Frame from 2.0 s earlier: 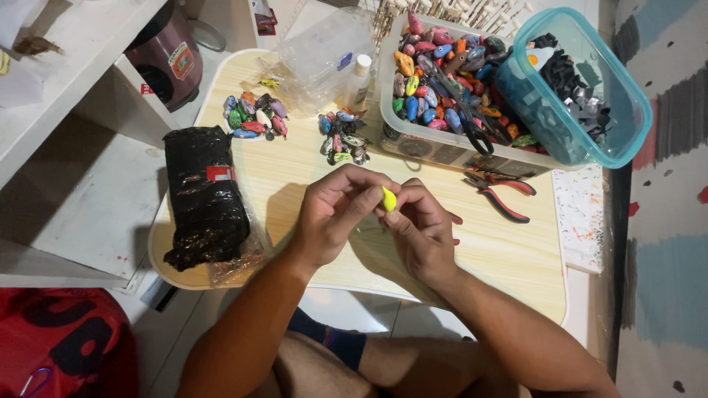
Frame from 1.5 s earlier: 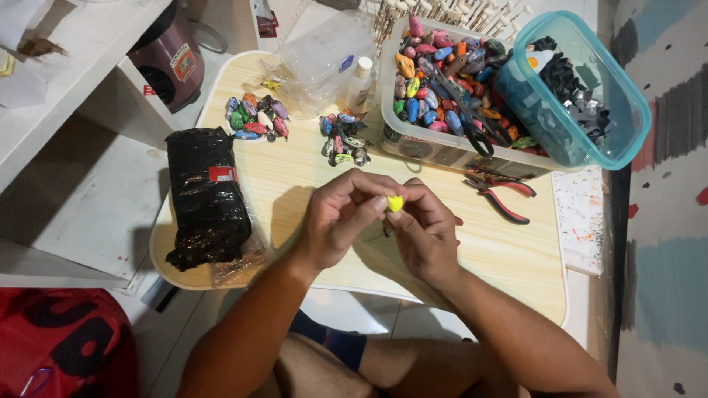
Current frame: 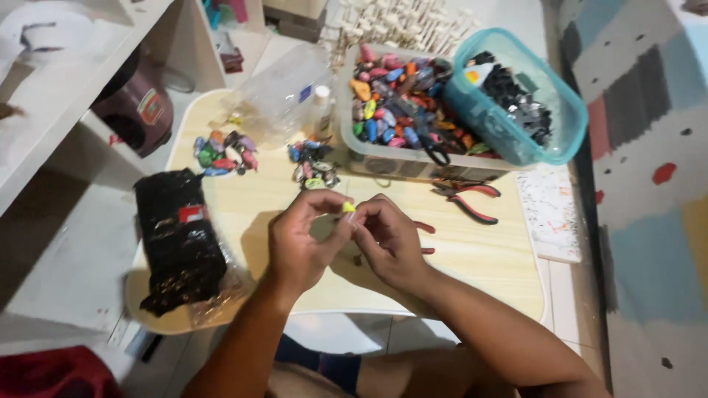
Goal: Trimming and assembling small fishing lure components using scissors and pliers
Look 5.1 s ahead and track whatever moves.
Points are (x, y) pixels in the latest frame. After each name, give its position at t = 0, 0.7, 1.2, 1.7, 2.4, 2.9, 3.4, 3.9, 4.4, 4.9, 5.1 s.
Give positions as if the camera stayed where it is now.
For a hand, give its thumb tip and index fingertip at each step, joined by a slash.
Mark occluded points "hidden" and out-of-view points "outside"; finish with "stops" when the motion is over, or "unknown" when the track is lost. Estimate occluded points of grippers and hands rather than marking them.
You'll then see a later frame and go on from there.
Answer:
neon yellow frog lure: (348, 207) (354, 219) (345, 209) (352, 213) (351, 218) (350, 217) (357, 220) (358, 224) (365, 219) stops
left hand: (356, 215)/(346, 203) (362, 213)/(365, 208) (343, 204)/(346, 199) (356, 211)/(359, 203) (355, 217)/(356, 211) (355, 216)/(357, 212) (357, 218)/(359, 216) (359, 220)/(361, 220) (361, 219)/(361, 220) (357, 216)/(357, 217) (363, 215)/(366, 212)
right hand: (353, 225)/(353, 219) (370, 219)/(374, 210) (394, 190)/(410, 174) (368, 212)/(364, 205) (368, 215)/(367, 214) (374, 213)/(374, 215) (373, 215)/(377, 217) (377, 220)/(379, 221) (381, 217)/(381, 221) (384, 216)/(384, 217) (373, 217)/(368, 207)

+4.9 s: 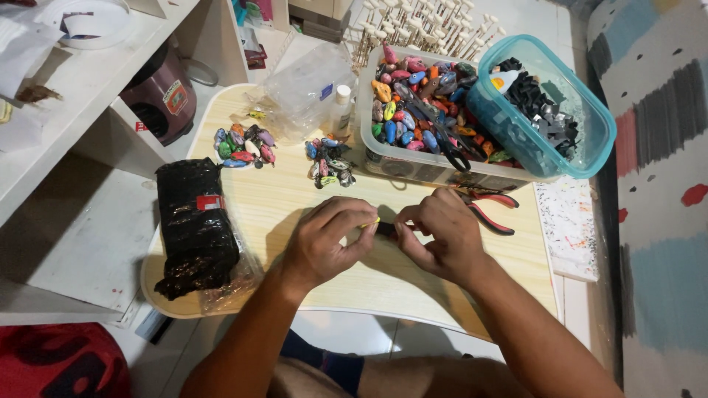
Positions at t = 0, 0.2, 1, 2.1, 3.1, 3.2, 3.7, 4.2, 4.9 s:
neon yellow frog lure: (373, 222) (377, 218) (387, 208) (383, 209) (389, 210) (390, 209) (386, 210) (376, 221) (377, 227)
left hand: (371, 219)/(371, 219) (377, 218)/(380, 215) (369, 213)/(373, 212) (369, 212)/(369, 213) (369, 211)/(372, 210) (370, 212)/(374, 210) (369, 213)/(373, 213) (371, 212)/(379, 206) (378, 215)/(378, 216)
right hand: (398, 220)/(399, 221) (387, 220)/(383, 210) (396, 210)/(392, 200) (389, 214)/(386, 200) (408, 209)/(409, 202) (410, 206)/(411, 201) (406, 204)/(408, 199) (389, 215)/(387, 212) (388, 223)/(386, 219)

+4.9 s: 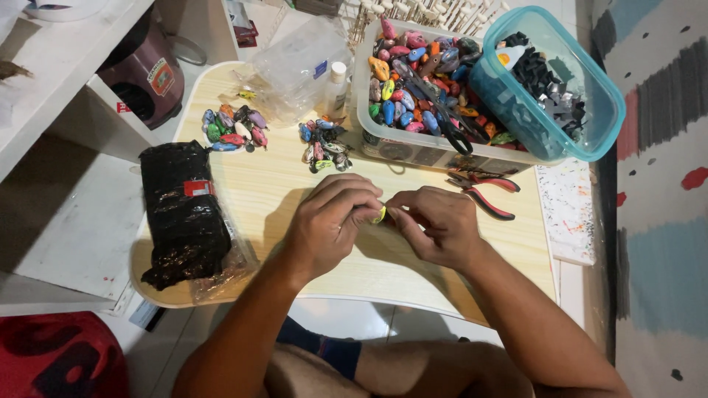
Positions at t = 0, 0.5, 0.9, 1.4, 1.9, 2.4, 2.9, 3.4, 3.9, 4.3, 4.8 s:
neon yellow frog lure: (379, 214) (386, 209) hidden hidden hidden hidden hidden (370, 198) (369, 196) (368, 195) (362, 193)
left hand: (381, 202)/(381, 204) (387, 209)/(383, 203) (384, 206)/(382, 202) (382, 201)/(379, 199) (379, 203)/(377, 203) (379, 204)/(379, 207) (383, 204)/(379, 199) (375, 201)/(343, 215) (376, 214)/(352, 215) (365, 193)/(346, 202) (354, 190)/(331, 200)
right hand: (391, 211)/(389, 206) (391, 203)/(388, 203) (391, 205)/(391, 201) (392, 199)/(392, 199) (393, 202)/(392, 201) (392, 200)/(393, 198) (396, 196)/(398, 190) (398, 187)/(396, 181) (402, 200)/(393, 192) (410, 183)/(405, 175) (390, 197)/(380, 188)

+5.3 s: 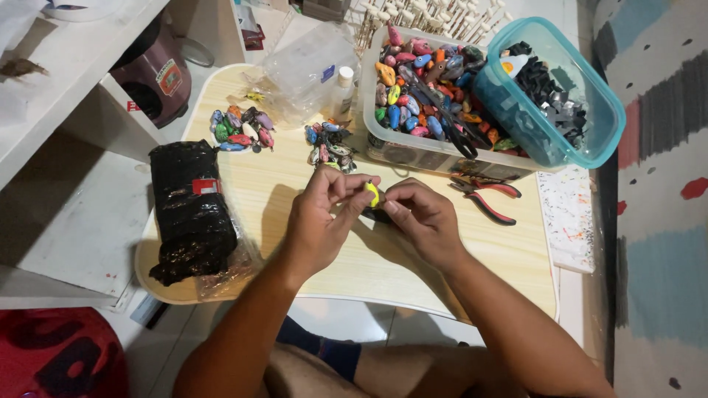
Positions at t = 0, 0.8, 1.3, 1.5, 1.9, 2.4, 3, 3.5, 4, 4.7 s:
neon yellow frog lure: (373, 195) (380, 211) (379, 210) (378, 210) (379, 207) (385, 204) (385, 202) (384, 204) (385, 204) (388, 207)
left hand: (370, 193)/(342, 199) (378, 200)/(378, 200) (374, 198)/(375, 201) (375, 198)/(374, 203) (374, 196)/(378, 202) (383, 208)/(389, 192) (383, 209)/(388, 192) (381, 208)/(388, 195) (386, 212)/(389, 192) (387, 211)/(393, 193)
right hand: (389, 206)/(383, 202) (394, 212)/(389, 201) (391, 214)/(391, 201) (388, 218)/(388, 201) (389, 214)/(392, 201) (405, 209)/(406, 195) (404, 212)/(406, 192) (401, 215)/(402, 194) (398, 213)/(399, 193) (394, 219)/(400, 199)

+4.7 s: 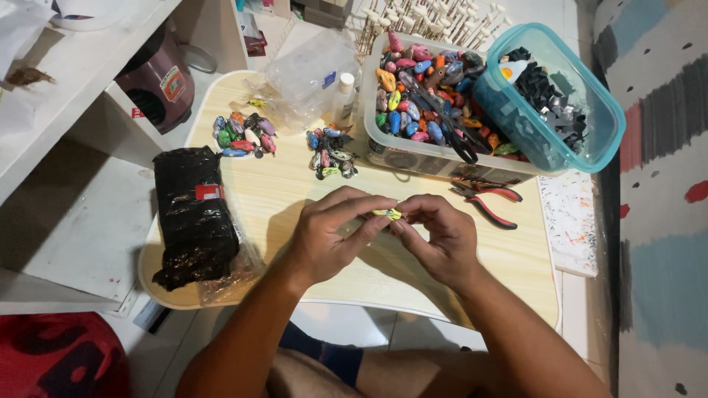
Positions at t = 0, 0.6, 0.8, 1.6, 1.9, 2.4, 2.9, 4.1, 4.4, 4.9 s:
left hand: (385, 217)/(392, 199) (385, 218)/(391, 203) (386, 218)/(392, 203) (382, 219)/(384, 195) (379, 214)/(381, 192) (379, 216)/(382, 197) (382, 217)/(379, 201) stops

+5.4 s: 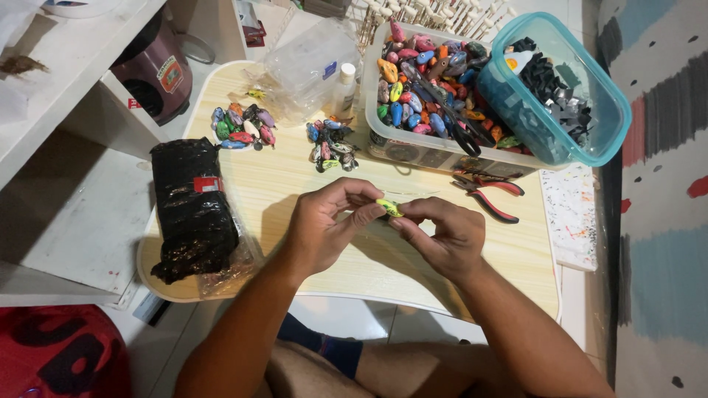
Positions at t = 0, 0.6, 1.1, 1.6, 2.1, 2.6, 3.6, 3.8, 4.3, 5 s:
left hand: (379, 207)/(379, 198) (381, 208)/(381, 196) (381, 207)/(381, 196) (380, 207)/(380, 196) (379, 207)/(379, 196) (379, 209)/(380, 196) (381, 209)/(381, 195) (381, 207)/(381, 194) (373, 201)/(383, 187) (388, 219)/(378, 180)

